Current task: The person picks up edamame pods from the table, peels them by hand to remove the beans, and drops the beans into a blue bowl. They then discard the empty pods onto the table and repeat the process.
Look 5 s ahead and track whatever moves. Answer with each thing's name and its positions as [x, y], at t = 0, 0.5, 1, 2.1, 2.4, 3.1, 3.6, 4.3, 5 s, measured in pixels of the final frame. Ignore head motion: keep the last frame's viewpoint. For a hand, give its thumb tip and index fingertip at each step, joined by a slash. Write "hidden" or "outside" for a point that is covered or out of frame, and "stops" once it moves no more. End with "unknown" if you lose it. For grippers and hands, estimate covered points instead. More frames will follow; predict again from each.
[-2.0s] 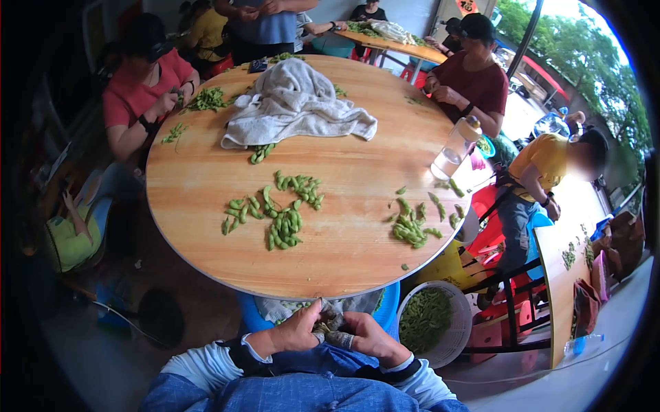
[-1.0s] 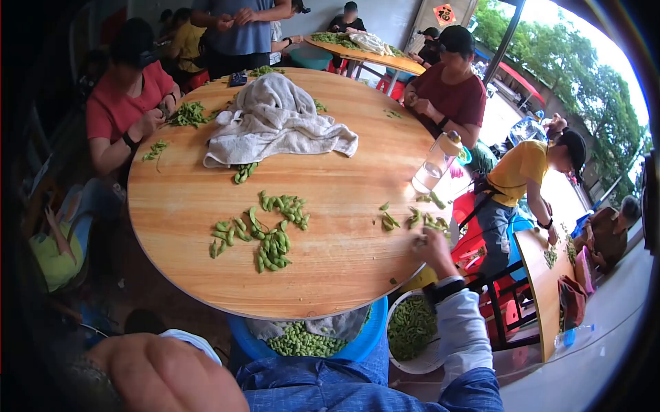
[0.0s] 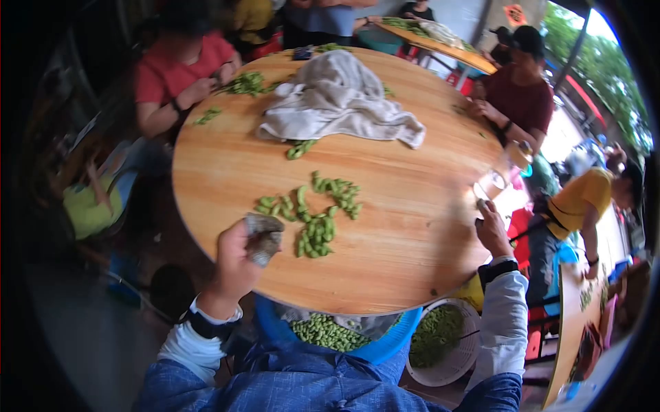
bunch of empty edamame pods: [481, 243] [485, 262] hidden hidden hidden hidden hidden hidden hidden
green edamame pod: hidden hidden hidden [330, 331] [327, 333] [339, 330] [348, 328] stops
left hand: [276, 239]/[277, 228] [296, 249]/[289, 245] [328, 313]/[329, 306] [322, 339]/[324, 333] [320, 342]/[322, 337] [334, 347]/[342, 343] [338, 342]/[341, 320] [329, 340]/[331, 332] [326, 338]/[331, 332]
right hand: [482, 220]/[479, 204] [483, 257]/[481, 251] [350, 318]/[342, 303] [371, 296]/[380, 285] [438, 324]/[446, 321] [353, 339]/[348, 329] stops

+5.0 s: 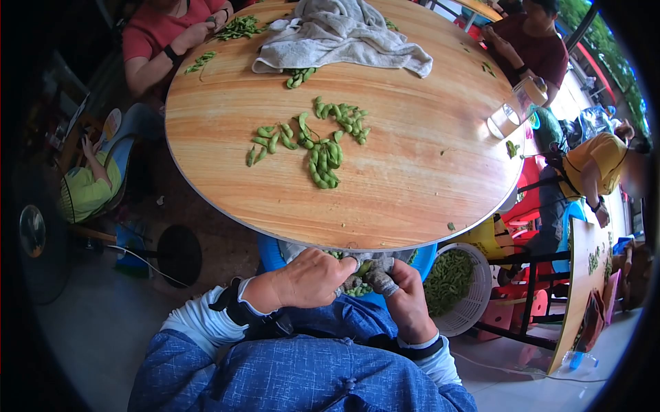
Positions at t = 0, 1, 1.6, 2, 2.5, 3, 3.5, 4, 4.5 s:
left hand: [335, 279]/[341, 271] [356, 271]/[363, 264] [353, 272]/[359, 260] [349, 265]/[360, 259] [361, 275]/[368, 262] [346, 270]/[347, 262] [337, 277]/[339, 273] [348, 271]/[363, 264] [329, 270]/[332, 264]
right hand: [372, 278]/[365, 264] [377, 270]/[369, 256] [370, 272]/[364, 258] [361, 273]/[362, 265] [391, 264]/[380, 261] [382, 265]/[375, 259] [368, 270]/[360, 265] [360, 274]/[353, 258] [356, 271]/[347, 256]

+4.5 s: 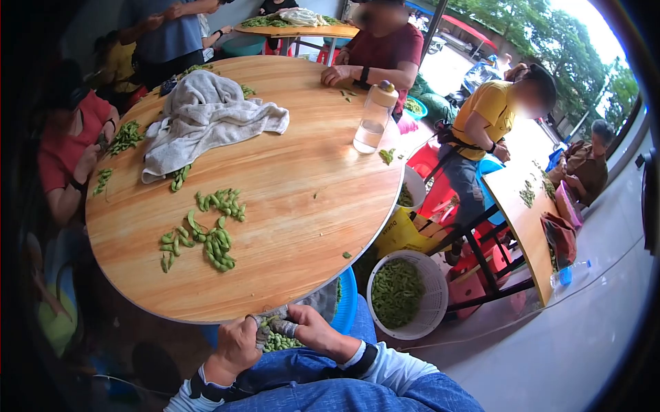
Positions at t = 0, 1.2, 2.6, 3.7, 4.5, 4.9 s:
green edamame pod: hidden hidden hidden hidden [227, 287] [262, 313]
left hand: [255, 334]/[253, 328] [260, 339]/[257, 328] [265, 328]/[262, 314] [244, 320]/[236, 308] [220, 289]/[223, 290] [255, 317]/[255, 319]
right hand: [273, 327]/[263, 317] [274, 326]/[264, 321] [270, 328]/[262, 315] [385, 292]/[386, 284] [269, 304]/[262, 298] [269, 315]/[261, 313]

